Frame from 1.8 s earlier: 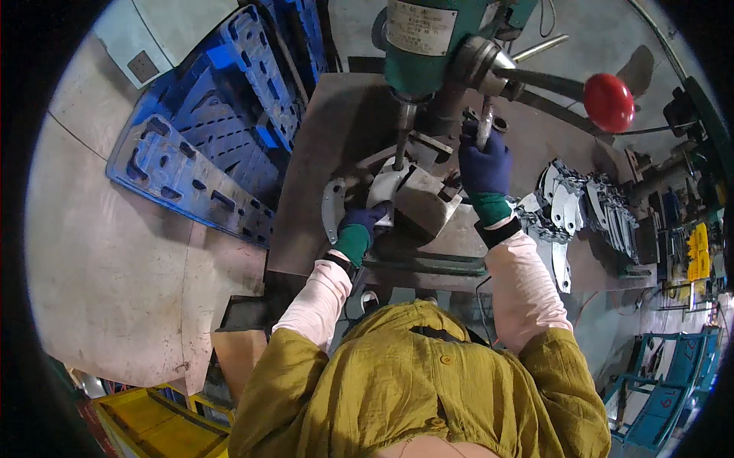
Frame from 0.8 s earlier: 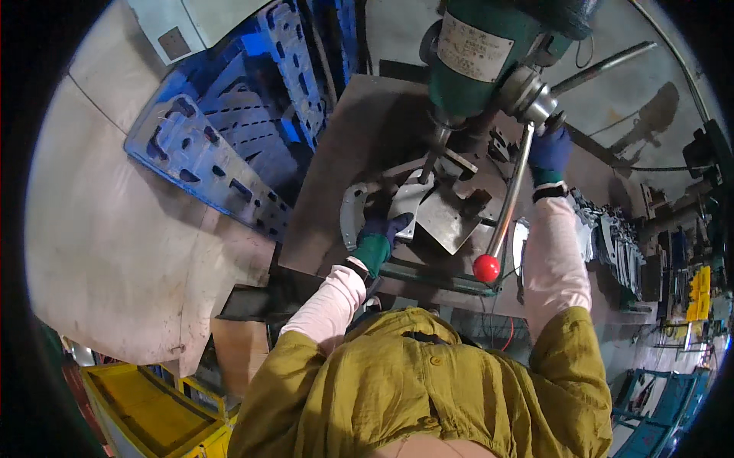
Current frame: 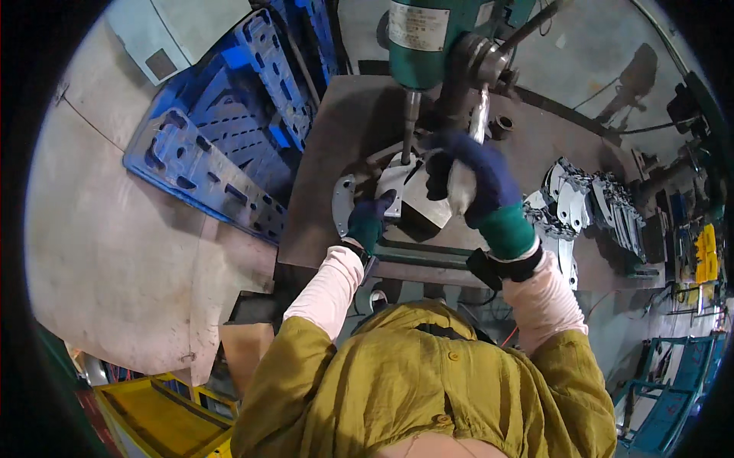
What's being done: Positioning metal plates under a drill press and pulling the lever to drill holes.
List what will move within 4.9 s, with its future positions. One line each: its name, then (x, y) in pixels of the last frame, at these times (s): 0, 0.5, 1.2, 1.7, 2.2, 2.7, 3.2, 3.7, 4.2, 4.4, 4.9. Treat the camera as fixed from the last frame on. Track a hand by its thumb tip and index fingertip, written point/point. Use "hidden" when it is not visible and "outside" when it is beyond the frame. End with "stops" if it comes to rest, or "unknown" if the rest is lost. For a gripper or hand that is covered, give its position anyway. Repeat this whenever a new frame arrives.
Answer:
three-spoke drill press feed lever: (487, 69) (484, 64) (484, 64) (484, 64) (484, 64) (484, 64) (498, 57) (483, 68) (486, 69) (485, 69) (492, 70)
curved metal plate: (392, 183) (379, 196) (339, 202) (331, 194) (340, 207) stops
curved metal plate: (568, 262) (568, 260) (568, 258) (570, 261) (552, 237) (460, 224) (391, 183) stops
left hand: (394, 191)/(382, 193) (372, 225)/(365, 207) (343, 224)/(325, 213) (342, 212)/(321, 203) (354, 210)/(330, 198) (420, 238)/(423, 220) (385, 192)/(387, 206) (385, 192)/(381, 193) (386, 196)/(380, 200) (385, 203)/(374, 205) (391, 197)/(376, 192)
right hand: (462, 143)/(440, 137) (542, 147)/(517, 144) (537, 270)/(560, 255) (533, 270)/(547, 257) (556, 252)/(557, 247) (491, 202)/(480, 180) (545, 33)/(495, 31) (484, 117)/(444, 104) (446, 153)/(445, 149) (454, 147)/(457, 139) (466, 132)/(469, 124)

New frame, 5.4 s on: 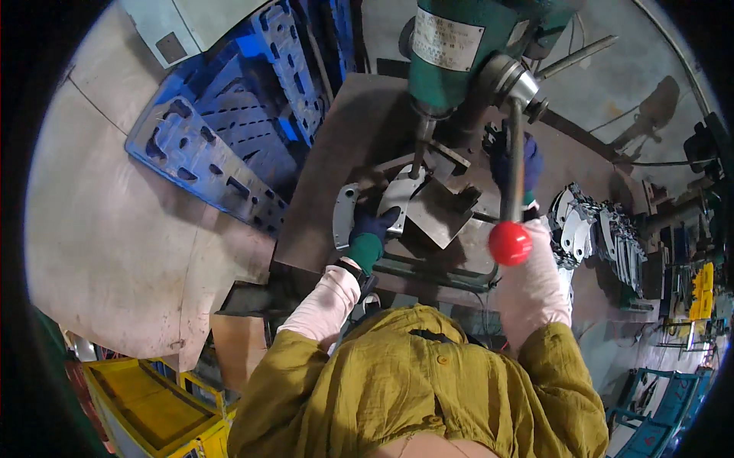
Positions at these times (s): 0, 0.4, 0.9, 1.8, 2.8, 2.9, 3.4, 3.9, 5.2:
three-spoke drill press feed lever: (520, 89) (515, 85) (512, 90) (527, 97) (527, 97) (527, 97) (527, 97) (544, 96) (516, 89)
curved metal plate: (398, 197) (398, 198) (403, 198) (337, 224) (342, 209) (349, 212) stops
curved metal plate: hidden hidden hidden hidden (561, 274) (553, 268) (417, 239) (404, 193) (400, 193)
left hand: (398, 209)/(382, 192) (398, 207)/(383, 195) (397, 202)/(389, 198) (319, 242)/(317, 240) (341, 223)/(327, 213) (363, 221)/(350, 204) (403, 255)/(403, 241) (400, 212)/(398, 205) (402, 219)/(396, 220)
right hand: (498, 140)/(508, 126) (510, 124)/(516, 116) (459, 183)/(458, 178) (543, 275)/(560, 257) (579, 286)/(578, 278) (576, 280)/(573, 271) (495, 203)/(474, 186) (566, 72)/(516, 73) (475, 157)/(479, 145)

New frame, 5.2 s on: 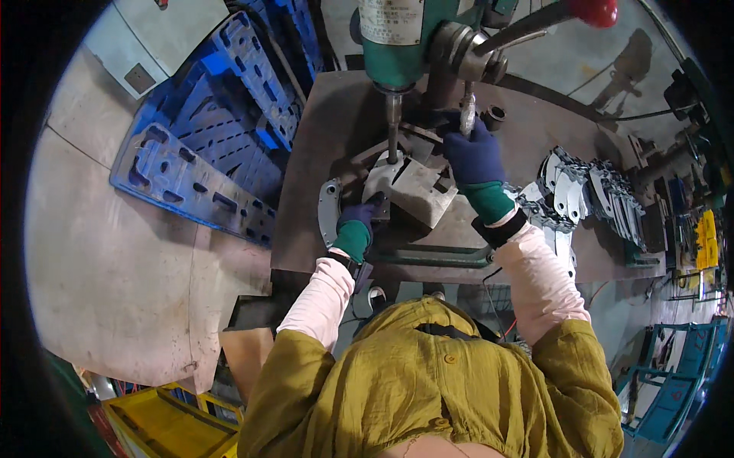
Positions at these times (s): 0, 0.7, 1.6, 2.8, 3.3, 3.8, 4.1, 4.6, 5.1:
curved metal plate: (380, 182) (377, 185) (377, 183) (324, 217) (314, 207) (321, 208) (330, 209) stops
curved metal plate: hidden hidden hidden hidden (567, 244) (563, 253) (539, 227) (400, 203) (380, 181)
left hand: (385, 207)/(381, 210) (375, 195)/(374, 198) (377, 196)/(369, 198) (322, 234)/(317, 237) (317, 220)/(308, 223) (322, 220)/(306, 216) (396, 215)/(393, 197) (383, 247)/(382, 224) (377, 199)/(376, 205)
right hand: (445, 131)/(448, 119) (450, 121)/(462, 102) (472, 87)/(479, 78) (549, 188)/(533, 186) (542, 259)/(560, 243) (544, 264)/(547, 248) (564, 231)/(560, 221) (504, 149)/(468, 143) (505, 13)/(458, 18)

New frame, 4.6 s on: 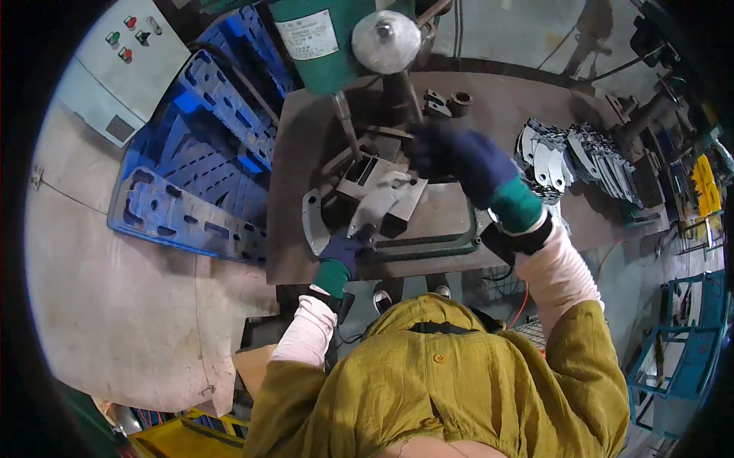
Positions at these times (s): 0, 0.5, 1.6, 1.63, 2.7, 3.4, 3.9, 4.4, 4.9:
three-spoke drill press feed lever: (396, 44) (395, 40) (411, 47) (406, 47) (412, 53) (413, 47) (406, 50) (392, 46) (392, 46)
curved metal plate: (376, 203) (354, 186) (356, 185) (353, 186) (353, 189) (353, 188) (355, 186) (344, 211) (312, 219)
left hand: (368, 248)/(363, 227) (355, 204)/(357, 210) (360, 215)/(355, 215) (360, 219)/(355, 216) (347, 205)/(348, 206) (354, 194)/(352, 204) (355, 196)/(354, 196) (341, 233)/(333, 226) (300, 237)/(305, 243)
right hand: (445, 128)/(414, 131) outside/(344, 21) (393, 137)/(393, 130) (393, 135)/(395, 128) (409, 125)/(416, 100) (425, 82)/(427, 66) (379, 139)/(366, 140) (458, 86)/(421, 91) (535, 197)/(527, 201)

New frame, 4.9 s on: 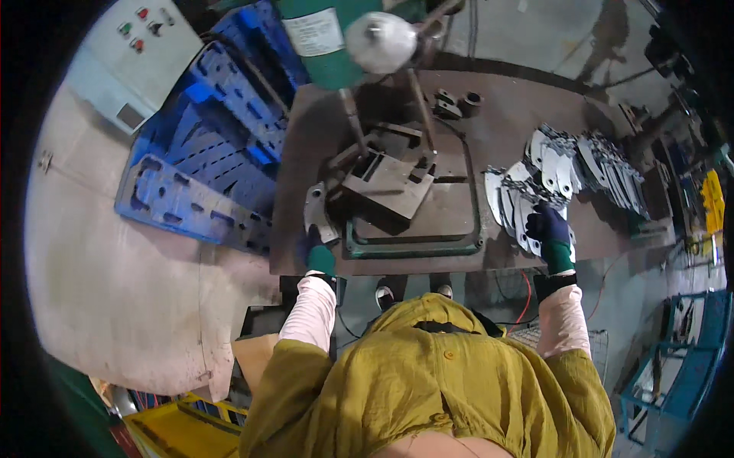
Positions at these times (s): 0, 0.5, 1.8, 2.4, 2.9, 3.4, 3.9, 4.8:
three-spoke drill press feed lever: (404, 44) (404, 44) (404, 44) (404, 44) (395, 35) (402, 49) (415, 45) (431, 42)
curved metal plate: hidden (564, 232) (539, 218) (353, 203) (346, 185) stops
left hand: (304, 231)/(309, 236) (306, 228)/(302, 228) (358, 222)/(335, 206) (364, 227)/(362, 225) (365, 215)/(358, 201) (355, 199)/(361, 202) (357, 208)/(358, 211) (358, 200)/(357, 206)
right hand: (540, 201)/(532, 205) (513, 248)/(533, 224) (561, 222)/(555, 219) (442, 96)/(398, 109) outside/(323, 21) (373, 153)/(357, 137) (398, 133)/(398, 121) (428, 99)/(433, 74)

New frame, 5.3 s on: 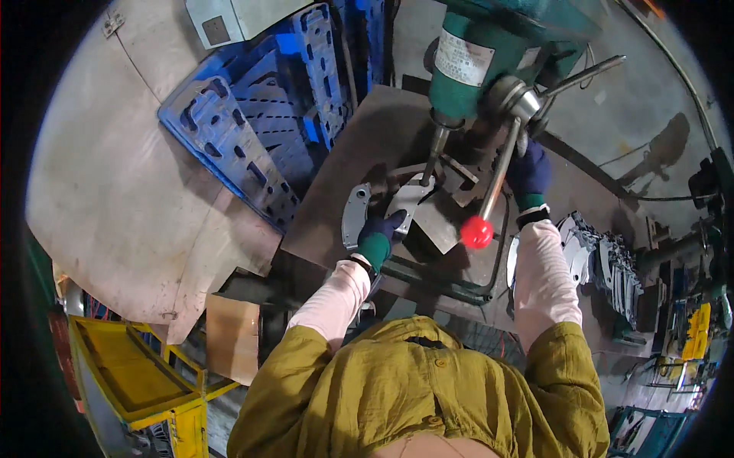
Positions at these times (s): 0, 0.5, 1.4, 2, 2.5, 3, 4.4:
three-spoke drill press feed lever: (523, 105) (519, 112) (519, 109) (519, 109) (519, 109) (519, 109) (538, 102)
curved metal plate: (407, 202) (410, 201) (348, 220) (360, 209) stops
curved metal plate: hidden hidden hidden (555, 310) (555, 307) (558, 306) (408, 199)
left hand: (404, 211)/(398, 223) (405, 211)/(396, 215) (338, 237)/(333, 237) (344, 245)/(340, 226) (341, 218)/(321, 224) (390, 227)/(380, 205) (402, 212)/(402, 217)
right hand: (510, 147)/(520, 137) (469, 182)/(457, 172) (572, 261)/(561, 256) (532, 323)/(550, 315) (541, 327)/(553, 316) (548, 323)/(552, 317) (574, 86)/(521, 74)

